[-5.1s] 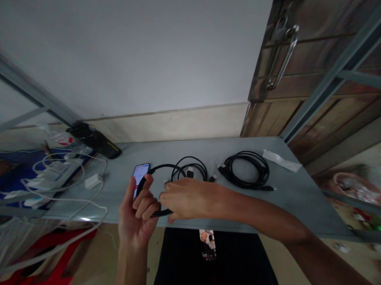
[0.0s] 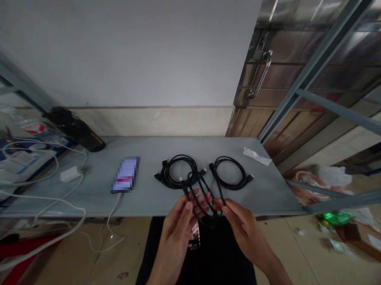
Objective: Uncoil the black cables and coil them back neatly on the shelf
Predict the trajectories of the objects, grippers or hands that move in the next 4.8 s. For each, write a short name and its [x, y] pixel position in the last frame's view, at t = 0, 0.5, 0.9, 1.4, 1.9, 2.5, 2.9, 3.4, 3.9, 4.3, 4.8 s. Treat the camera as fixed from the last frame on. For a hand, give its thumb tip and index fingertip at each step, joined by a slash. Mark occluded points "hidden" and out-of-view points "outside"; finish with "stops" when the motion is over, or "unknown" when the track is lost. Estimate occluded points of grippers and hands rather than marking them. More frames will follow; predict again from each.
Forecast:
black HDMI cable: [204, 198] [212, 196] [215, 194] [206, 194] [186, 197] [176, 169] [178, 168] [178, 163] stops
black HDMI cable: [230, 173] [230, 173] [230, 173] [230, 173] [230, 173] [230, 173] [230, 173] [234, 174] [234, 175] [202, 193] [197, 198]
left hand: [191, 203]/[197, 193] [122, 200]/[127, 189] [90, 211]/[99, 197] [143, 200]/[150, 190] [172, 192]/[175, 191] [168, 164]/[167, 166] [183, 187]/[187, 173] [184, 181]/[187, 170] [194, 193]/[198, 181] [209, 197]/[212, 202] [169, 201]/[170, 194]
right hand: [223, 210]/[214, 208] [319, 194]/[308, 192] [342, 199]/[331, 201] [268, 208]/[258, 217] [196, 223]/[191, 228] [179, 185]/[184, 180] [189, 188]/[186, 181] [226, 190]/[229, 189] [236, 189]/[234, 191] [210, 215]/[202, 196] [267, 193]/[256, 190]

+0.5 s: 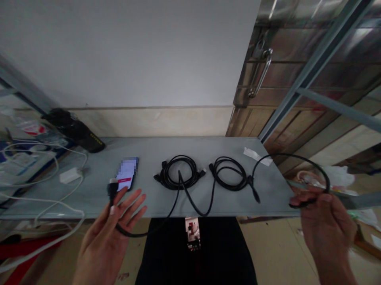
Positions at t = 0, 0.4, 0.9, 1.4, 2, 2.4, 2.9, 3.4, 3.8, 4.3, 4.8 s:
black HDMI cable: [211, 198] [214, 196] [206, 196] [185, 198] [175, 170] [177, 169] [178, 164] stops
black HDMI cable: [230, 173] [230, 173] [230, 173] [230, 173] [230, 173] [230, 173] [234, 175] [234, 176] [201, 195] [196, 200] [223, 190]
left hand: [121, 202]/[126, 191] [89, 213]/[98, 199] [142, 202]/[150, 191] [171, 194]/[174, 192] [167, 165]/[166, 167] [182, 188]/[187, 174] [184, 182]/[187, 170] [194, 194]/[198, 182] [209, 199]/[212, 204] [167, 203]/[169, 195] [121, 203]/[130, 193]
right hand: [322, 196]/[311, 193] [346, 201]/[334, 203] [269, 210]/[259, 219] [196, 225]/[190, 230] [179, 186]/[183, 181] [188, 189]/[186, 181] [226, 190]/[229, 190] [236, 190]/[234, 192] [210, 217]/[201, 197] [268, 194]/[257, 191] [340, 197]/[335, 200]

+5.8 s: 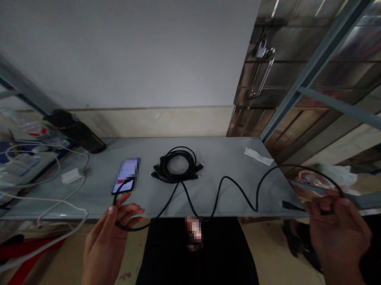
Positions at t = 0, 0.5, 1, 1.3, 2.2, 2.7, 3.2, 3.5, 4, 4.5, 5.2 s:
black HDMI cable: [219, 192] [200, 198] [193, 196] [192, 193] [177, 164] [179, 166] [189, 165] [187, 165] [208, 163] stops
stack of coiled black cables: [178, 166] [178, 166] [178, 166] [178, 166] [178, 166] [179, 166] [189, 166] [187, 167] [208, 164] stops
left hand: [120, 206]/[129, 197] [174, 188]/[185, 184] [186, 177]/[195, 172] [184, 169]/[192, 171] [167, 163]/[160, 156] [169, 160]/[162, 154] [181, 171]/[183, 166] [180, 168]/[180, 167] [172, 164]/[174, 158] [171, 163]/[174, 162] [171, 163]/[174, 162]
right hand: [336, 196]/[330, 200] [228, 206]/[221, 204] [199, 214]/[198, 217] [194, 210]/[189, 205] [173, 192]/[180, 174] [178, 186]/[179, 177] [180, 187]/[181, 175] [186, 188]/[192, 175] [216, 169]/[220, 160] [235, 147]/[241, 159] [238, 145]/[244, 157]

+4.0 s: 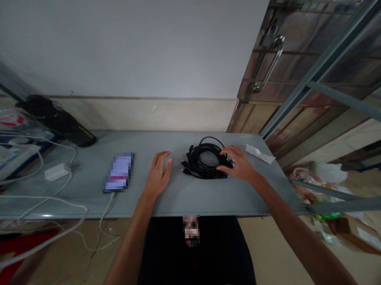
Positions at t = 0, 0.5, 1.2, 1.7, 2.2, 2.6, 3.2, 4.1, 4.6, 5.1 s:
right hand: [217, 166]/[221, 157] [237, 143]/[242, 156] [240, 142]/[246, 155] [241, 142]/[247, 155] [241, 142]/[246, 155] [241, 142]/[246, 155] [241, 142]/[247, 155] [240, 142]/[246, 155] [232, 147]/[239, 156] [200, 181]/[207, 170]

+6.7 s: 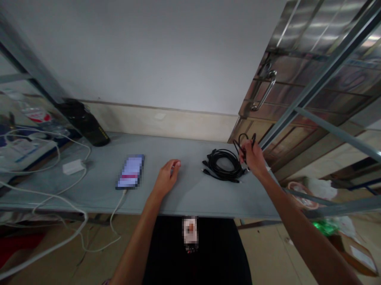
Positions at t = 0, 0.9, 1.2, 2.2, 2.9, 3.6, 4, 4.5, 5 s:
black HDMI cable: hidden [197, 194] [192, 199] [224, 191] [194, 195] [184, 177] [182, 177] [183, 174] [173, 172]
left hand: [180, 164]/[181, 164] [192, 206]/[194, 198] [173, 204]/[177, 197] [180, 194]/[183, 188] [182, 177]/[189, 172] [179, 178]/[171, 166] [171, 178]/[171, 167] [188, 190]/[186, 177] [183, 184]/[179, 183]

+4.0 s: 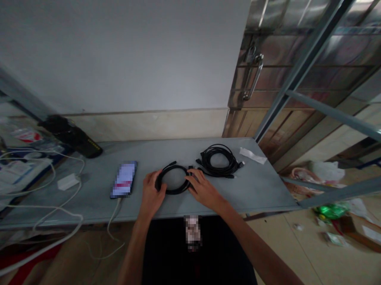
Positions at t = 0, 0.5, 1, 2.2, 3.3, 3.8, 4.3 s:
black HDMI cable: [218, 160] [218, 160] [219, 159] [243, 140] [216, 165] [223, 157] [253, 135]
black HDMI cable: [174, 179] [174, 177] [166, 175] stops
left hand: [164, 182]/[164, 170] [181, 192]/[178, 179] [177, 186]/[173, 185] [176, 186]/[173, 176] [185, 196]/[191, 191] [168, 210]/[175, 208] [178, 209]/[176, 187]
right hand: [192, 186]/[184, 179] [197, 177]/[193, 168] [213, 174]/[214, 170] [251, 139]/[246, 149] [205, 188]/[208, 179] [212, 168]/[215, 168] [272, 142]/[267, 159]

